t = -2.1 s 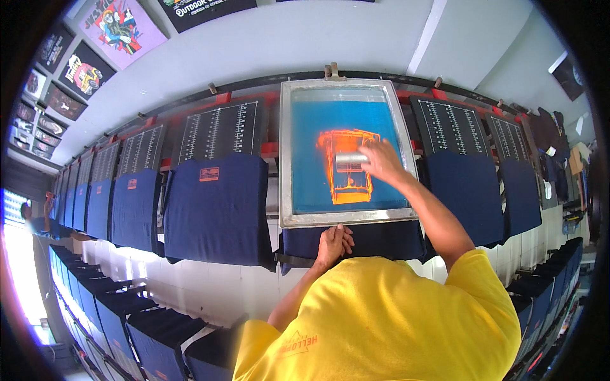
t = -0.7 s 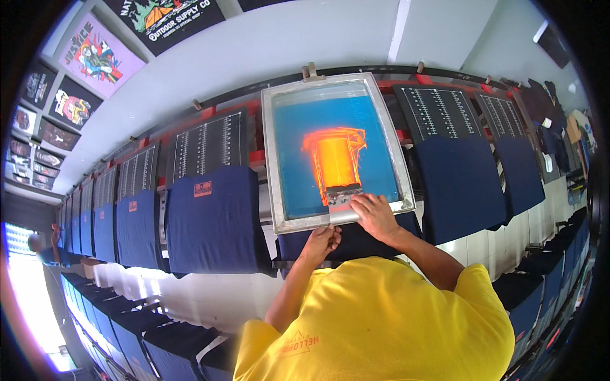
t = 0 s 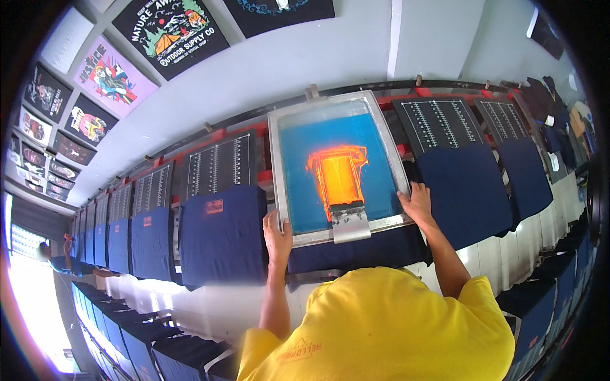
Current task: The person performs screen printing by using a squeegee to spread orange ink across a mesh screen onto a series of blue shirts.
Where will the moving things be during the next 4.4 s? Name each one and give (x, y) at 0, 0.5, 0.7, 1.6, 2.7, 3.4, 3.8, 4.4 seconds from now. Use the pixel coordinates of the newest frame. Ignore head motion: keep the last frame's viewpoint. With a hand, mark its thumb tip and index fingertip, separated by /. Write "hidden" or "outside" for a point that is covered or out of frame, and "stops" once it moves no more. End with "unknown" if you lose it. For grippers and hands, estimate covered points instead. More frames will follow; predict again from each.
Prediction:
metal-handled squeegee: (350, 223) (350, 223) (350, 223) (346, 221) (340, 187) (345, 207) (343, 222) (454, 200)
left hand: (287, 221)/(278, 214) (288, 220)/(272, 208) (288, 220)/(270, 210) (333, 236)/(336, 220) (325, 197)/(328, 184) (329, 221)/(334, 206) (332, 245)/(334, 230) (283, 220)/(268, 213)
right hand: (398, 194)/(409, 182) (397, 193)/(406, 184) (395, 194)/(405, 184) (362, 225)/(354, 215) (351, 187)/(348, 181) (363, 213)/(353, 202) (352, 244)/(349, 223) (399, 195)/(407, 181)

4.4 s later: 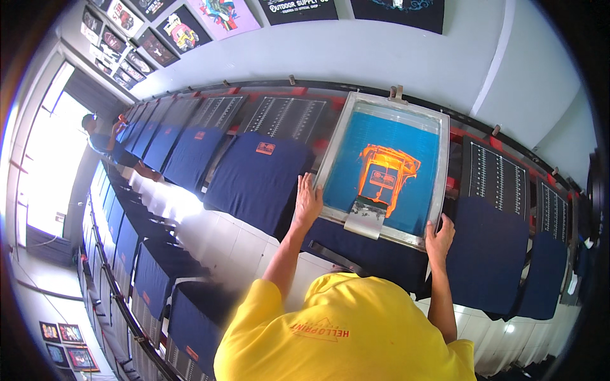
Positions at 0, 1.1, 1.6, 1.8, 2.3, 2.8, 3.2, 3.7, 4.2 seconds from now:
metal-framed blue mesh screen: (386, 168) (388, 167) (402, 169) (440, 183) (492, 209) (488, 205) stops
left hand: (319, 187)/(310, 175) (319, 190)/(314, 180) (328, 188)/(328, 173) (366, 207)/(363, 192) (431, 226)/(429, 212) (429, 223)/(425, 209) (433, 226)/(430, 213) (432, 225)/(424, 211) (438, 225)/(431, 212)
right hand: (429, 223)/(443, 215) (423, 220)/(440, 214) (443, 223)/(455, 215) (475, 238)/(487, 230) (513, 256)/(521, 249) (510, 248)/(519, 241) (508, 249)/(517, 242) (508, 247)/(516, 241) (516, 245)/(523, 239)

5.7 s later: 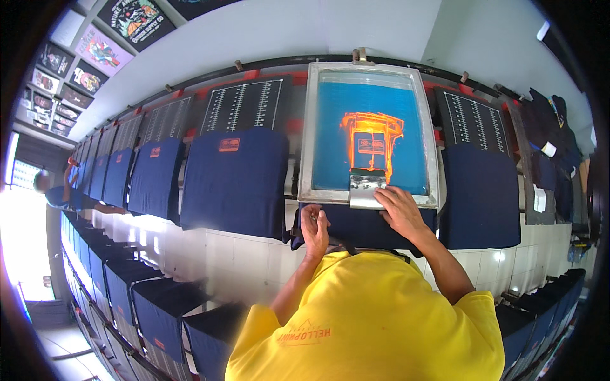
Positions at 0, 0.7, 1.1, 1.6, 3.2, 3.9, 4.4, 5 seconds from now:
metal-handled squeegee: (368, 190) (379, 142) (385, 118) (371, 139) (373, 169) (371, 188) (369, 194) (367, 195)
left hand: (321, 210)/(322, 206) (363, 204)/(371, 214) (363, 205)/(369, 218) (363, 205)/(369, 218) (363, 208)/(368, 220) (361, 207)/(366, 216) (344, 209)/(349, 215) (308, 177)/(297, 163)
right hand: (382, 217)/(378, 194) (388, 147)/(388, 137) (393, 129)/(396, 121) (381, 142)/(380, 133) (386, 179)/(383, 162) (383, 203)/(381, 184) (384, 204)/(391, 184) (423, 178)/(433, 173)

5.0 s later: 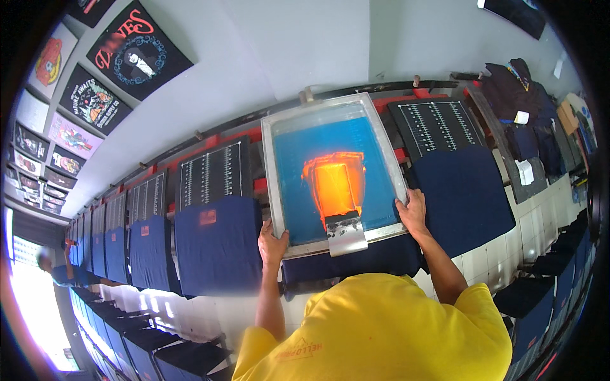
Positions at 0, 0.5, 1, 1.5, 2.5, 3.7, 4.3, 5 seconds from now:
metal-handled squeegee: (345, 234) (345, 234) (342, 227) (339, 205) (335, 194) (342, 231) (457, 205) (457, 205)
left hand: (285, 231)/(272, 220) (284, 230)/(266, 221) (328, 242)/(332, 225) (322, 217)/(327, 204) (319, 205)/(322, 192) (330, 252)/(329, 235) (282, 225)/(263, 218) (279, 227)/(268, 214)
right hand: (396, 200)/(406, 191) (393, 203)/(406, 186) (360, 236)/(353, 225) (355, 212)/(346, 201) (346, 198)/(341, 188) (355, 249)/(354, 229) (391, 199)/(402, 185) (393, 199)/(401, 185)

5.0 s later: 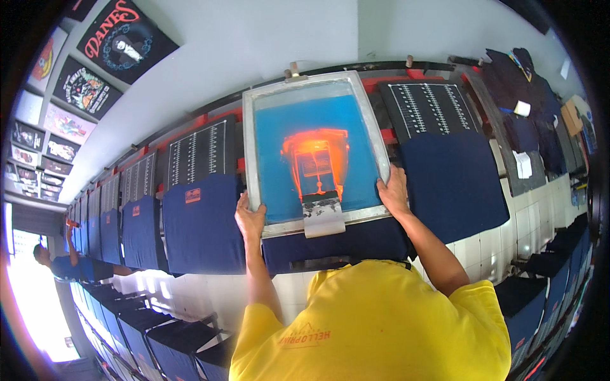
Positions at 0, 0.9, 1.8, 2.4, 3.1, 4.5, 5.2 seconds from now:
metal-framed blue mesh screen: (315, 152) (439, 143) (442, 135) (441, 135) (438, 134) (448, 135) (448, 137)
metal-handled squeegee: (322, 215) (322, 215) (322, 215) (322, 215) (322, 215) (441, 120) (453, 172)
left hand: (262, 206)/(251, 192) (398, 194)/(387, 180) (401, 179)/(389, 167) (400, 180)/(386, 169) (398, 173)/(381, 164) (447, 201)/(451, 209) (446, 203)/(450, 211)
right hand: (379, 180)/(388, 166) (481, 169)/(487, 156) (478, 160)/(484, 148) (478, 161)/(483, 149) (479, 152)/(484, 143) (454, 125)/(449, 115) (467, 180)/(465, 166)

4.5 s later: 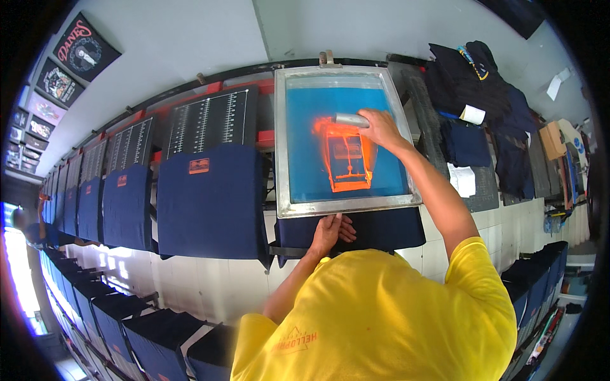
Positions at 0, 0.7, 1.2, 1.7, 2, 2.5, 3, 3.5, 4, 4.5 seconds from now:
metal-handled squeegee: (351, 122) (354, 181) (347, 143) (355, 204) (346, 156) (352, 184) (349, 200) stops
left hand: (338, 212)/(347, 221) (336, 214)/(345, 224) (336, 214)/(346, 224) (338, 217)/(346, 226) (337, 217)/(345, 226) (335, 216)/(343, 223) (335, 227)/(342, 226) (283, 191)/(266, 181) (285, 191)/(270, 182) (335, 217)/(339, 203)
right hand: (360, 128)/(358, 116) (366, 192)/(364, 175) (358, 151)/(356, 138) (368, 215)/(364, 195) (359, 165)/(356, 150) (367, 195)/(363, 177) (359, 218)/(362, 195) (400, 173)/(412, 164) (400, 174)/(411, 164) (368, 218)/(359, 196)

